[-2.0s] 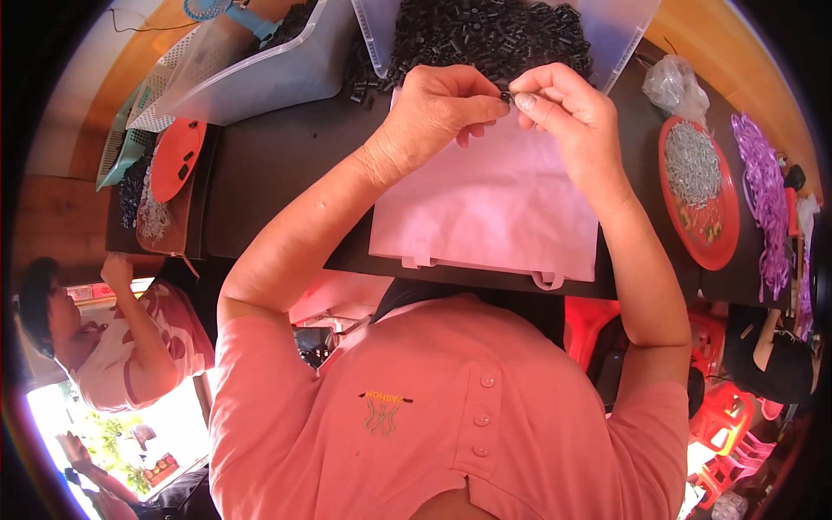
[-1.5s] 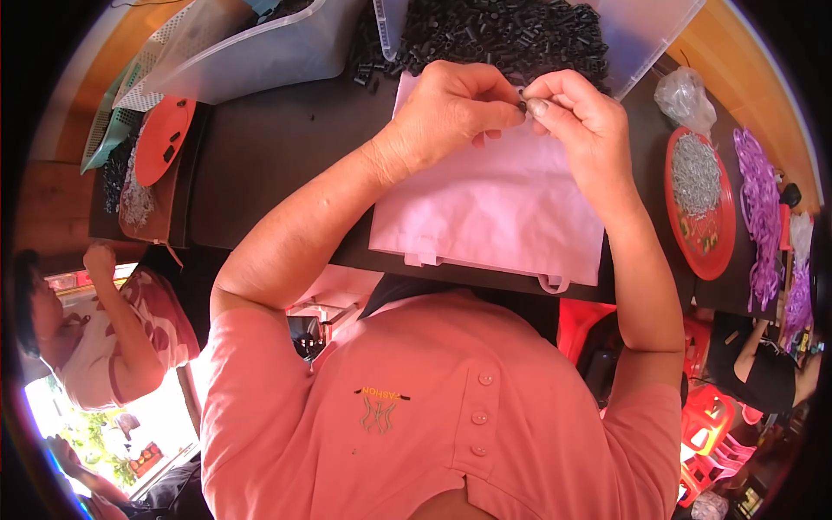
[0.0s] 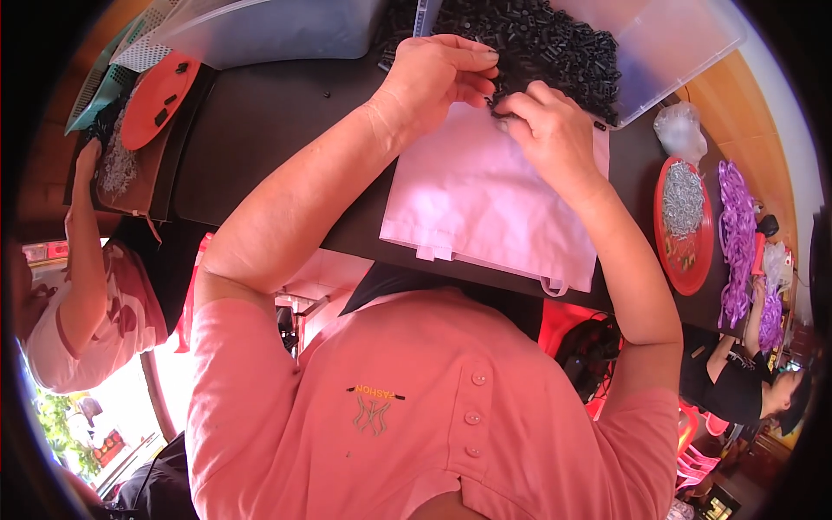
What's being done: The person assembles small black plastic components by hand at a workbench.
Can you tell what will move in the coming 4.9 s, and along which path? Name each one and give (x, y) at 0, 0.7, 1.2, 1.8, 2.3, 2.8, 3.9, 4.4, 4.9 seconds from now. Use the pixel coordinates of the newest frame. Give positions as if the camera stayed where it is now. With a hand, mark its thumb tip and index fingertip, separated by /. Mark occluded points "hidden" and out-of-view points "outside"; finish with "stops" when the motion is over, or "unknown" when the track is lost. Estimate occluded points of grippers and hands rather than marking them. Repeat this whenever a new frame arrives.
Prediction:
small black plastic clip piece: (495, 60) (523, 92) (530, 99) (535, 101) (537, 101) (530, 101) (550, 114) (545, 117) hidden
small black plastic clip piece: (495, 108) (537, 90) (534, 97) (539, 86) (540, 96) hidden hidden hidden hidden
left hand: (488, 53)/(490, 58) (517, 93)/(519, 92) (524, 106)/(524, 101) (526, 104)/(527, 102) (529, 104)/(532, 101) (523, 106)/(522, 104) (542, 105)/(547, 118) (537, 99)/(543, 115) outside
right hand: (510, 123)/(508, 115) (550, 92)/(546, 84) (546, 97)/(539, 89) (546, 91)/(543, 76) (550, 89)/(545, 88) (537, 96)/(540, 94) (536, 119)/(558, 103) (531, 117)/(553, 106) (569, 119)/(567, 108)

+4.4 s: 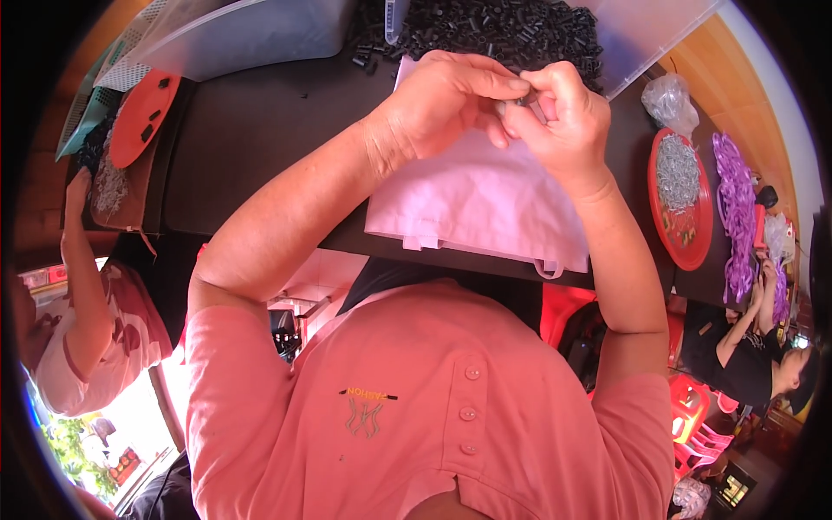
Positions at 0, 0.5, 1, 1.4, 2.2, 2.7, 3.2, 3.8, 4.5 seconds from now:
small black plastic clip piece: (517, 108) (517, 108) (510, 94) (502, 81) (496, 85) (492, 81) (497, 84) (498, 89) (439, 24)
left hand: (517, 78)/(525, 94) outside (504, 101)/(511, 98) (487, 77)/(490, 76) (478, 74)/(488, 81) (475, 71)/(480, 71) (487, 91)/(484, 80) (493, 99)/(490, 92) (424, 21)/(437, 26)
right hand: (513, 97)/(533, 84) (553, 97)/(550, 86) (562, 107)/(559, 99) (517, 122)/(506, 116) (509, 93)/(513, 87) (510, 90)/(515, 86) (517, 88)/(514, 82) (523, 91)/(514, 79) (528, 83)/(521, 78)

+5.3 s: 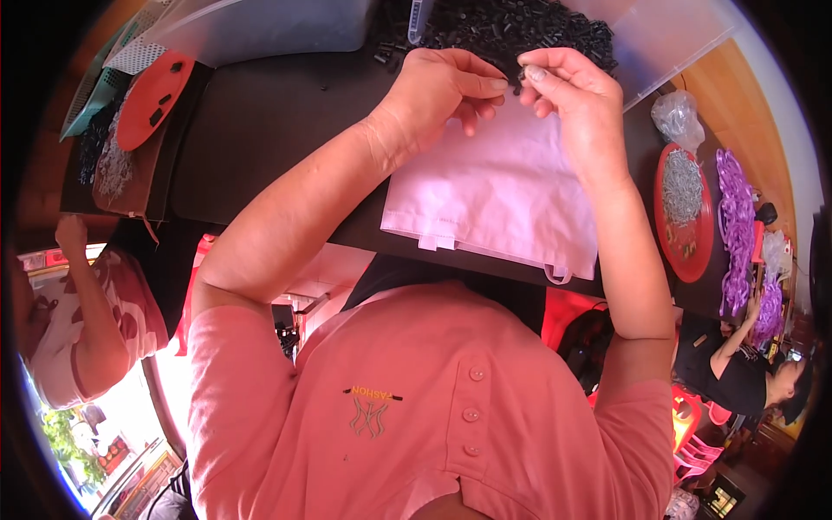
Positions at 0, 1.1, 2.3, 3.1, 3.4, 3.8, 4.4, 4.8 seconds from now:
small black plastic clip piece: (508, 84) (515, 90) (515, 93) (522, 87) (523, 92) (529, 106) hidden hidden
left hand: (500, 82)/(500, 84) (510, 98)/(509, 93) (510, 98)/(510, 99) (512, 89)/(513, 91) (516, 94)/(517, 95) (527, 106)/(525, 109) (504, 60)/(507, 69) outside
right hand: (531, 72)/(521, 62) (528, 85)/(522, 77) (525, 89)/(519, 85) (515, 100)/(527, 80) (517, 107)/(528, 85) (519, 114)/(537, 105) (520, 101)/(542, 80) (558, 119)/(552, 108)

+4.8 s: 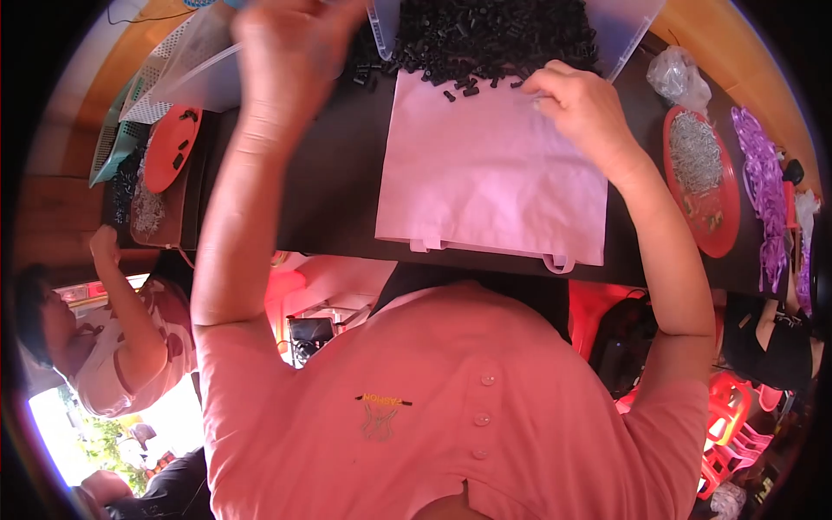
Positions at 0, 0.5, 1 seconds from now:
left hand: outside (474, 87)/(474, 79) (497, 86)/(507, 84)
right hand: (542, 103)/(534, 92) (532, 94)/(528, 89) (531, 83)/(521, 77)

